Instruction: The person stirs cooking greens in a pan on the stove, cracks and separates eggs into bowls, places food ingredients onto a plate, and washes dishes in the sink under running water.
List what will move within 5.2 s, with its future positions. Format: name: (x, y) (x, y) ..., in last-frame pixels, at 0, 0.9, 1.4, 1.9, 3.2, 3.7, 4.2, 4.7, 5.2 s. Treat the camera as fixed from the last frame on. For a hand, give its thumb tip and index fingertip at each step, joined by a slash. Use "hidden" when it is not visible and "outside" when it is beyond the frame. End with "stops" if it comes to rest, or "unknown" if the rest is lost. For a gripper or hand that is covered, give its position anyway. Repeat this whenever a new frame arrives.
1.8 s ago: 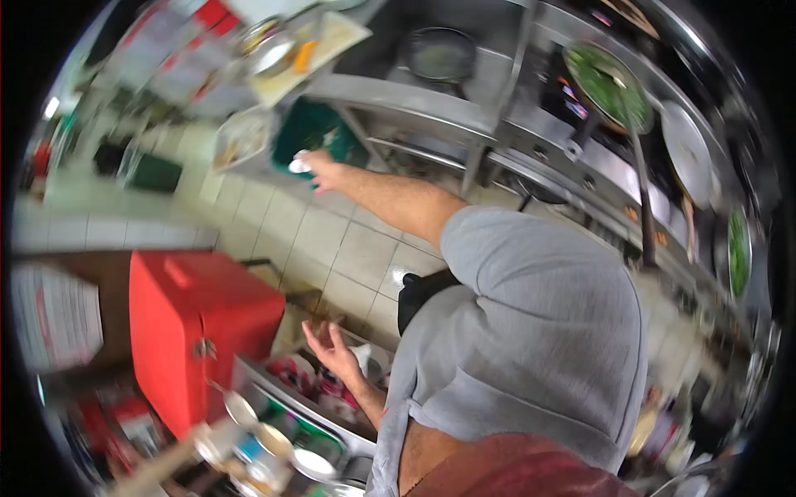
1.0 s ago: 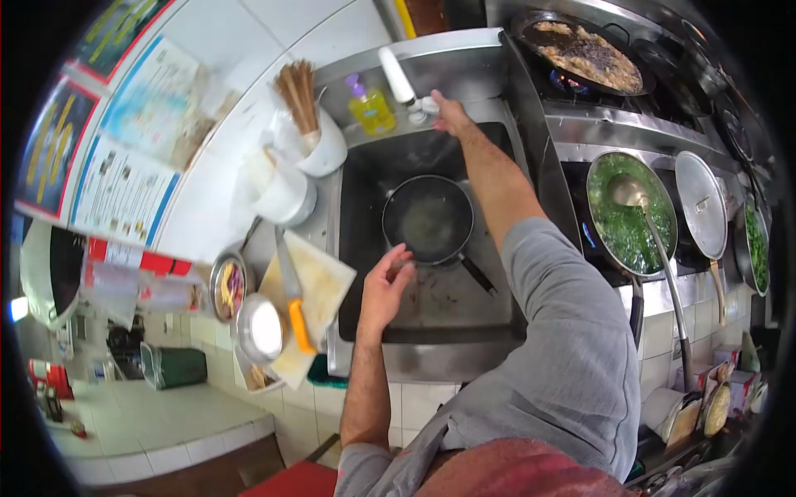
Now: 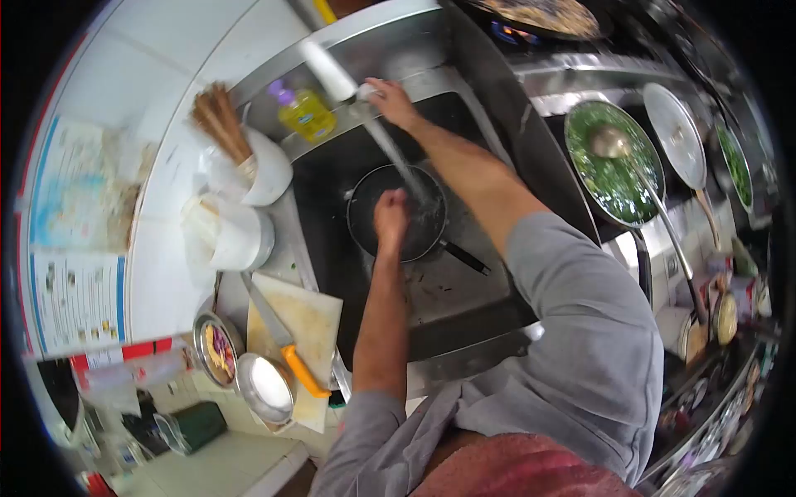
white faucet handle: (367, 93) hidden hidden hidden (428, 98) stops
small steel bowl: hidden hidden (706, 437) (719, 399) (754, 361) (756, 335) (757, 338) hidden hidden
long metal ladle with wooden handle: (660, 214) (660, 214) (660, 214) (660, 214) (677, 237) (692, 254) (681, 203) (688, 245) (720, 248)
left hand: (401, 191)/(407, 198) (653, 396)/(661, 363) (707, 390)/(709, 377) (724, 389)/(725, 375) (676, 305)/(657, 267) (671, 281)/(649, 248) (664, 272)/(643, 238) (657, 238)/(636, 208) (616, 146)/(585, 130)
right hand: (369, 93)/(369, 79) (742, 344)/(742, 322) (709, 442)/(699, 445) (714, 419)/(717, 415) (700, 278)/(698, 272) (722, 287)/(713, 286) (713, 263)/(714, 233) (720, 274)/(707, 273) (750, 294)/(742, 291)

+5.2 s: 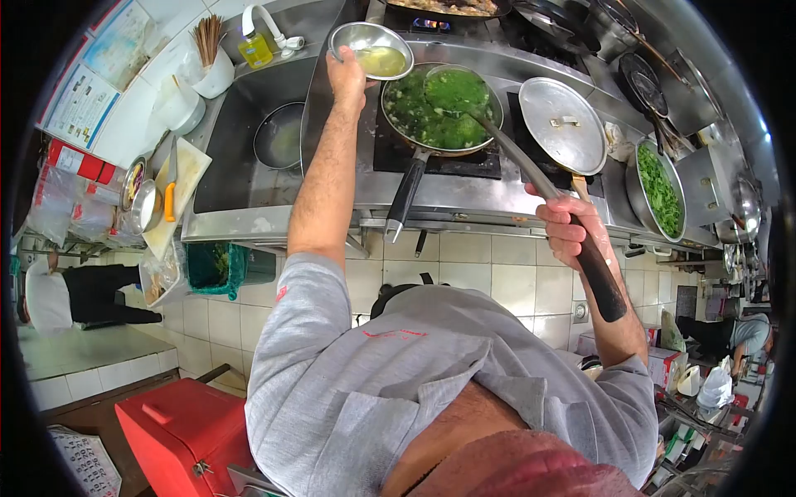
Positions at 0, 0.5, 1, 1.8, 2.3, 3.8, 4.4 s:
small steel bowl: (372, 51) (402, 60) (404, 40) (403, 47) (428, 54) (257, 66) (290, 148)
long metal ladle with wooden handle: (525, 165) (541, 165) (543, 151) (541, 153) (544, 159) (502, 146) (464, 151)
left hand: (347, 46)/(344, 45) (378, 51)/(375, 50) (383, 33)/(381, 32) (389, 35)/(376, 28) (409, 59)/(418, 34) (214, 84)/(228, 75) (270, 142)/(270, 151)
right hand: (557, 199)/(534, 187) (575, 206)/(548, 188) (577, 192)/(552, 174) (575, 193)/(551, 175) (576, 202)/(554, 181) (509, 210)/(519, 172) (465, 214)/(468, 173)

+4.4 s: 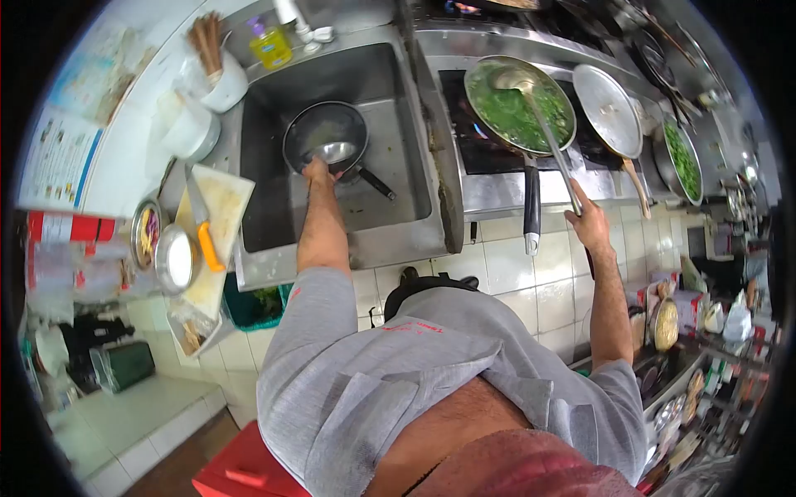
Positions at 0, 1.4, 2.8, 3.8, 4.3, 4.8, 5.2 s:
small steel bowl: (332, 154) (409, 190) (409, 190) (409, 190) (409, 190) hidden hidden
long metal ladle with wooden handle: (555, 152) (563, 187) stops
left hand: (315, 151)/(313, 162) (489, 209)/(488, 211) (485, 203)/(476, 205) (489, 206)/(475, 210) (485, 204)/(471, 208) (472, 211)/(468, 208) (507, 260)/(497, 258)
right hand: (572, 215)/(575, 179) (563, 391)/(573, 386) (532, 411)/(536, 410) (528, 413)/(533, 412) (531, 410)/(535, 409) (532, 409)/(539, 408) (566, 410)/(575, 414)

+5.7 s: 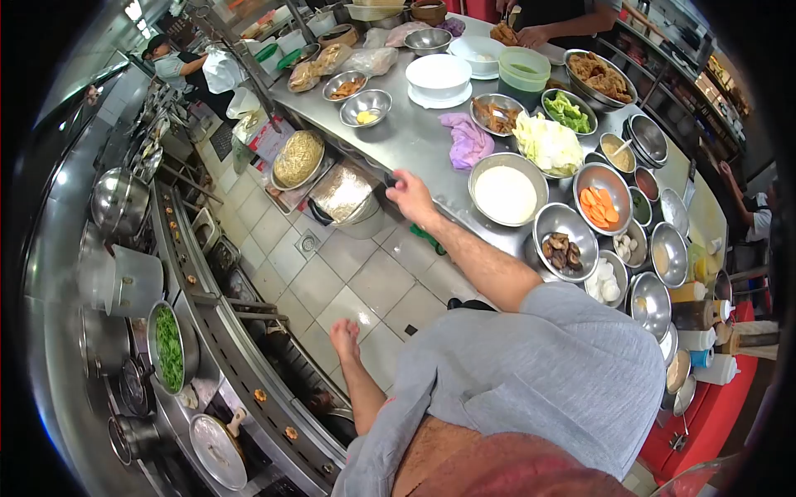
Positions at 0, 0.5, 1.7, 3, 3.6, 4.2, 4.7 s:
white serving bowl: (438, 75) (438, 75) (432, 105) (428, 100) stops
white plate: (439, 99) (439, 99) (424, 134) (431, 132) stops
green herb sprig: hidden hidden hidden hidden (640, 200) (650, 174) (427, 93)
left hand: (345, 319)/(346, 320) (340, 175)/(342, 177) (385, 90)/(389, 96) (407, 133)/(402, 139) (409, 134)/(403, 137) (398, 142)/(396, 142) (411, 136)/(406, 135)
right hand: (389, 196)/(396, 176) (429, 105)/(436, 107) (434, 136)/(446, 138) (631, 209)/(633, 210) (649, 209)/(648, 210) (652, 168)/(651, 167) (438, 88)/(434, 83)

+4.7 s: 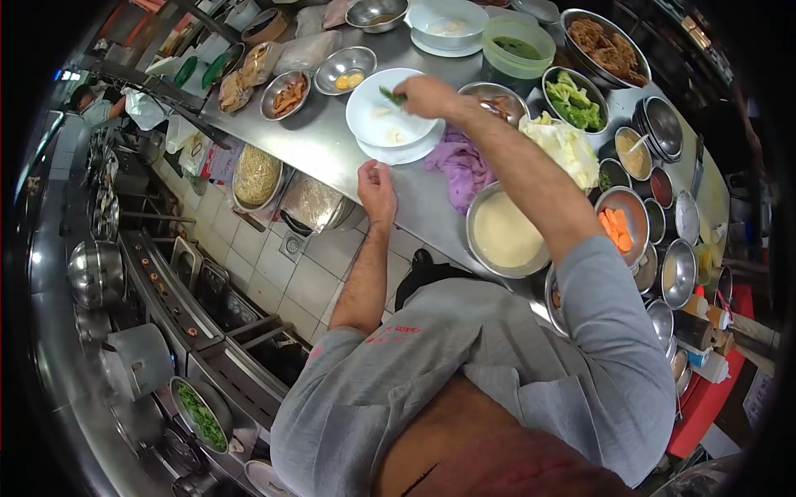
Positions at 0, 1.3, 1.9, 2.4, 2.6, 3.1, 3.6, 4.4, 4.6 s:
green herb sprig: (392, 96) (387, 121) (387, 121) (387, 121) (387, 121) (387, 121) (387, 121) hidden hidden
green herb sprig: hidden hidden (674, 203) (545, 25) outside (445, 29) (445, 29) hidden hidden
left hand: (383, 165)/(376, 163) (397, 166)/(386, 163) (396, 167)/(384, 162) (393, 169)/(383, 164) (392, 169)/(384, 164) (400, 173)/(394, 164) (383, 174)/(381, 177) (635, 476)/(637, 472) (625, 496)/(628, 492)
right hand: (409, 99)/(401, 89) (640, 230)/(639, 226) (673, 214)/(674, 211) (538, 32)/(540, 24) (447, 1)/outside (449, 6)/outside (698, 271)/(710, 263) outside outside

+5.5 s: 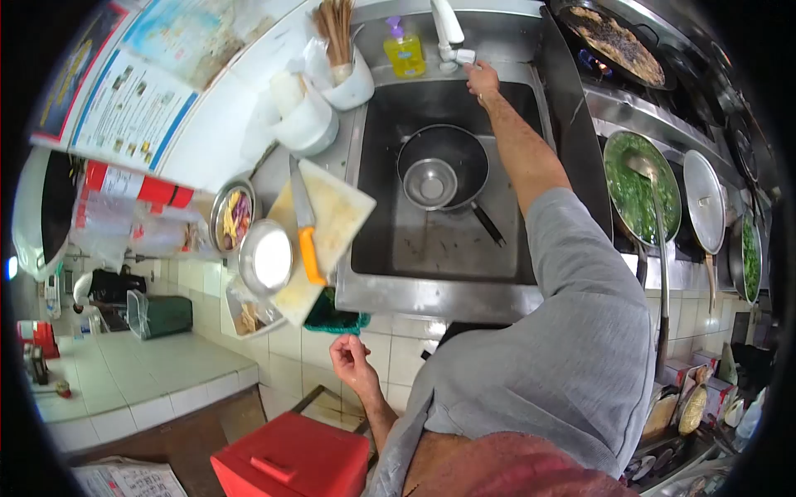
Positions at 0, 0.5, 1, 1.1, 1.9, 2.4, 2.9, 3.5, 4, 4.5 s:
small steel bowl: (429, 184) (429, 184) (429, 184) (429, 184) (429, 184) (399, 152) (405, 125) stops
black frying pan: (443, 166) (443, 166) (443, 166) (443, 166) (436, 165) (409, 173) (402, 169) stops
white plastic tub: (302, 118) (302, 118) (302, 118) (302, 118) (302, 118) (302, 118) (302, 118) (318, 119) (425, 151) (457, 172)
left hand: (355, 339)/(352, 338) (383, 265)/(378, 262) (375, 274)/(371, 270) (375, 279)/(372, 274) (423, 241)/(415, 234) (415, 212)/(423, 217) (369, 183)/(358, 177) (321, 135)/(311, 135) (416, 175)/(408, 173) (445, 171)/(439, 154)
right hand: (462, 66)/(470, 64) (458, 59)/(466, 51) (461, 98)/(467, 94) (462, 72)/(474, 57) (446, 224)/(449, 229) (393, 147)/(402, 155) (328, 64)/(342, 51) (310, 69)/(320, 49) (434, 139)/(437, 134) (474, 167)/(476, 155)

